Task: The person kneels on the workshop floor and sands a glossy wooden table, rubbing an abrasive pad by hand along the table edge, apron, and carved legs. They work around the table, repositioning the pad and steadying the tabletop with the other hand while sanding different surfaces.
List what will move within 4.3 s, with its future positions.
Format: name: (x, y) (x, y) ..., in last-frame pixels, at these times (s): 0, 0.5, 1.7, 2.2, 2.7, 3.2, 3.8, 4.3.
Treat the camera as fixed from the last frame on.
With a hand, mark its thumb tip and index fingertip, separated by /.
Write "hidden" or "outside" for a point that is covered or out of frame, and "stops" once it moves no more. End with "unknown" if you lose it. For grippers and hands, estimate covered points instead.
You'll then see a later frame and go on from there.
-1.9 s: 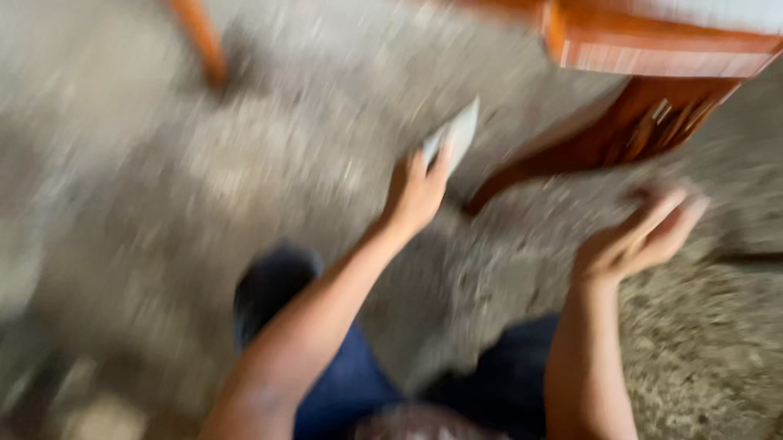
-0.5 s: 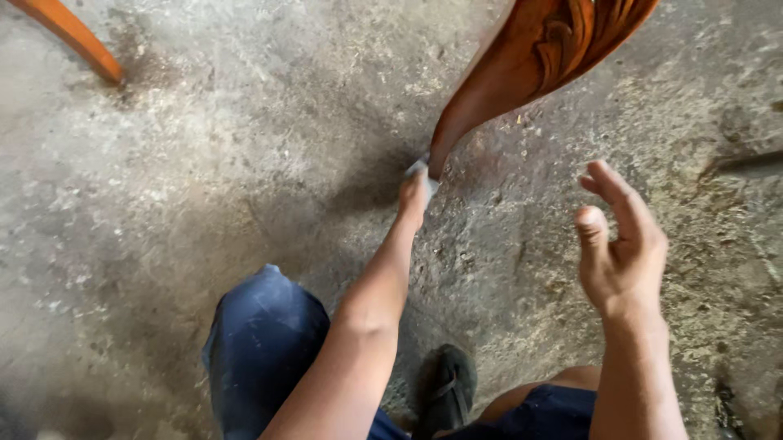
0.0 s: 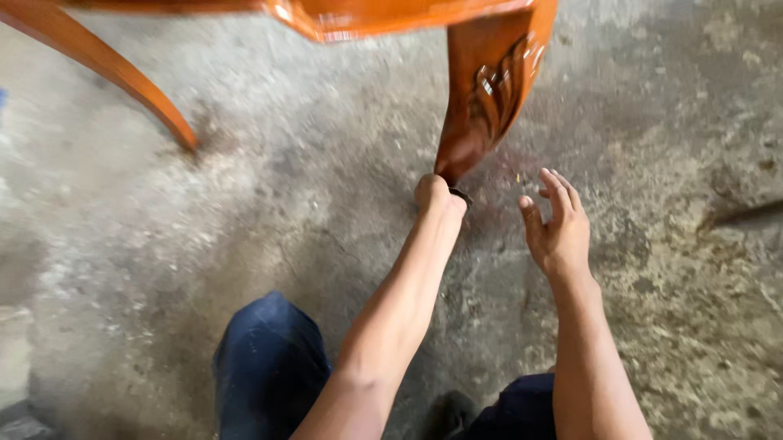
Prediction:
gray abrasive sanding pad: (458, 196) (442, 70) (436, 76) (538, 159) (535, 213) (442, 229) (432, 216) (450, 220)
left hand: (430, 153)/(442, 158) (460, 84)/(441, 54) (461, 121)/(456, 75) (496, 102)/(449, 54) (455, 210)/(466, 223) (411, 215)/(451, 211) (433, 208)/(450, 207) (430, 209)/(440, 211)
right hand: (520, 197)/(544, 169) (507, 157)/(532, 126) (536, 161)/(545, 142) (553, 171)/(545, 164) (535, 235)/(528, 213) (457, 245)/(438, 202) (454, 196)/(446, 165) (476, 227)/(463, 194)

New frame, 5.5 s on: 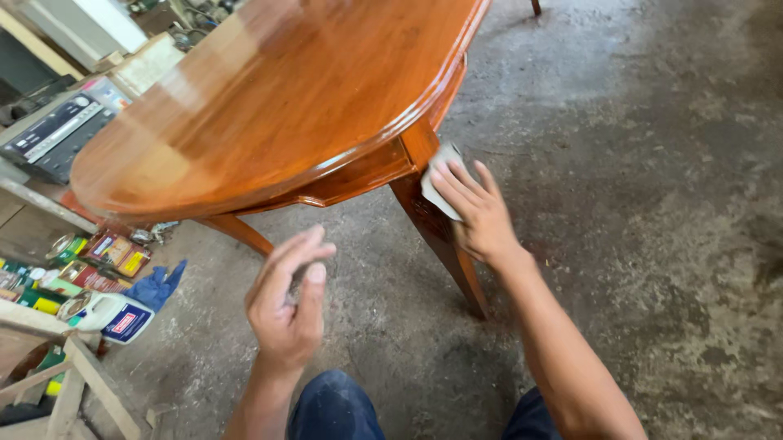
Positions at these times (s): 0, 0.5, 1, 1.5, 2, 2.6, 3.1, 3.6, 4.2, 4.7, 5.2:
gray abrasive sanding pad: (443, 181) (486, 224) (506, 211) (489, 305) (488, 306) (502, 304) (483, 219) (506, 276) (519, 261) (496, 233) (439, 241)
left hand: (322, 268)/(321, 240) (321, 209)/(260, 200) (467, 336)/(466, 305) (410, 368)/(408, 345) (419, 396)/(421, 373) (412, 402)/(414, 382) (418, 381)/(417, 365) (425, 314)/(411, 290) (487, 250)/(472, 212) (409, 266)/(407, 254) (453, 325)/(452, 299)
right hand: (458, 199)/(431, 165) (500, 228)/(496, 213) (509, 222)/(511, 200) (485, 286)/(490, 278) (479, 292)/(485, 282) (506, 285)/(498, 302) (480, 199)/(467, 197) (502, 257)/(506, 267) (517, 241)/(515, 263) (498, 252)/(501, 240) (445, 251)/(429, 221)

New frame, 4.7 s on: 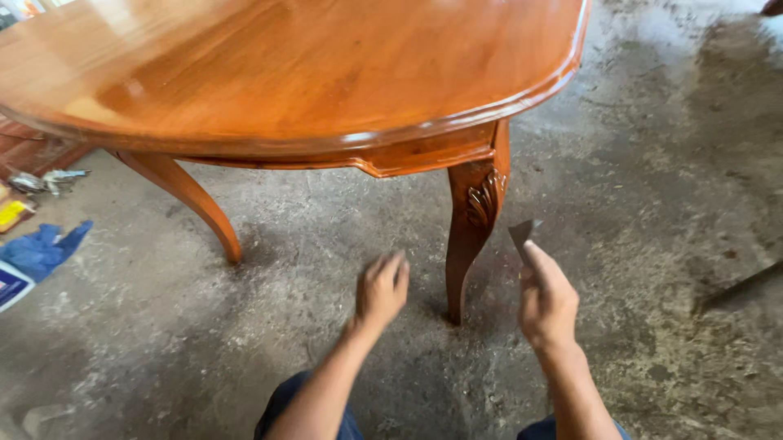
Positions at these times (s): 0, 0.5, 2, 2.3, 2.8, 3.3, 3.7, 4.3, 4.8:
gray abrasive sanding pad: (524, 238) (463, 237) (502, 207) (505, 206) (531, 213) (470, 296) (459, 318) (567, 243) (509, 238)
left hand: (412, 260)/(410, 248) (444, 327)/(443, 300) (428, 317)/(424, 293) (425, 317)/(421, 294) (425, 319)/(421, 296) (426, 319)/(423, 296) (436, 250)/(423, 229) (429, 299)/(430, 280) outside
right hand: (525, 258)/(525, 246) (466, 250)/(457, 215) (503, 223)/(479, 204) (509, 235)/(490, 207) (544, 236)/(515, 203) (489, 294)/(475, 269) (455, 317)/(462, 315) (580, 247)/(575, 229) (552, 223)/(526, 222)

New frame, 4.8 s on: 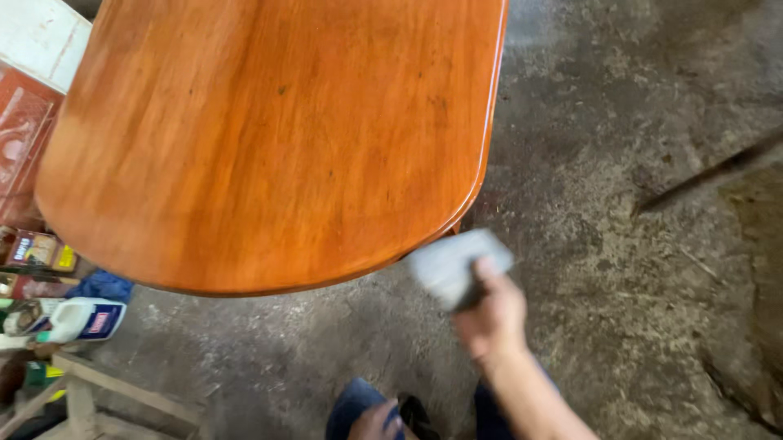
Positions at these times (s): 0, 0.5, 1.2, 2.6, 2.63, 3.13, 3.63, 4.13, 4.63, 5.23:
gray abrasive sanding pad: (459, 266) (439, 352) (577, 183) outside outside (455, 106) outside outside outside (543, 3)
left hand: (407, 410)/(401, 387) (370, 427)/outside (381, 231)/(319, 223) (554, 290)/(511, 313) (557, 296)/(514, 320) (526, 286)/(488, 298) (472, 244)/(473, 248) (444, 129)/(417, 122) (475, 87)/(465, 86) (548, 70)/(534, 70)
right hand: (484, 255)/(469, 249) (454, 360)/(447, 347) (598, 162)/(576, 162) outside outside (480, 100)/(466, 93) outside outside outside outside/(540, 9)

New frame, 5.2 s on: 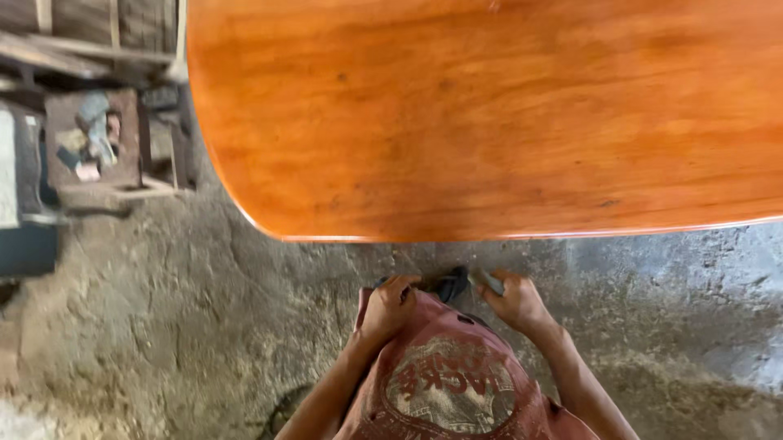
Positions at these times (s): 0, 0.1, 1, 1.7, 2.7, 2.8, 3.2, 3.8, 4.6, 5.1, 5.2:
gray abrasive sanding pad: (486, 282) (496, 289) (444, 319) (319, 217) (336, 207) (328, 206) (353, 224) (342, 220) (360, 227) (351, 226) (342, 231)
left hand: (409, 290)/(413, 280) (409, 298)/(412, 286) (476, 357)/(464, 346) (319, 238)/(307, 233) (334, 252)/(324, 242) (334, 253)/(324, 243) (341, 253)/(329, 243) (316, 231)/(310, 228) (352, 230)/(363, 227) (345, 229)/(354, 224) (337, 234)/(344, 227)
right hand: (479, 286)/(489, 280) (487, 296)/(497, 284) (450, 319)/(443, 314) (314, 227)/(316, 207) (335, 223)/(333, 218) (330, 227)/(329, 218) (345, 211)/(336, 217) (339, 224)/(332, 217) (361, 251)/(348, 240) (385, 203)/(365, 185) (397, 203)/(379, 186)

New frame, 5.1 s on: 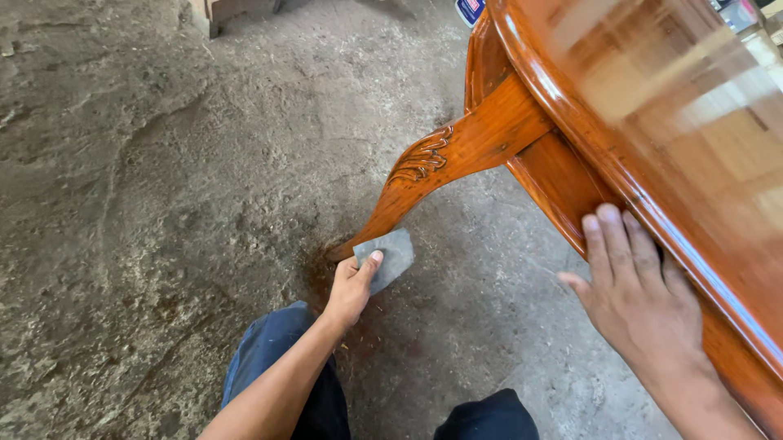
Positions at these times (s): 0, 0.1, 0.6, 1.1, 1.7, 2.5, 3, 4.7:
gray abrasive sanding pad: (384, 259) (374, 252) (505, 118) (484, 106) (406, 149) (476, 284) (587, 216) hidden
left hand: (376, 253)/(388, 261) (368, 248)/(381, 251) (495, 163)/(525, 115) (474, 160)/(493, 108) (423, 185)/(411, 156) (452, 263)/(456, 252) (444, 265)/(447, 266) (580, 334)/(604, 291)
right hand: (562, 271)/(594, 217) (582, 287)/(617, 238) (460, 359)/(461, 335) (434, 351)/(435, 337) (436, 355)/(435, 345) (484, 298)/(478, 269) (634, 269)/(595, 215) outside

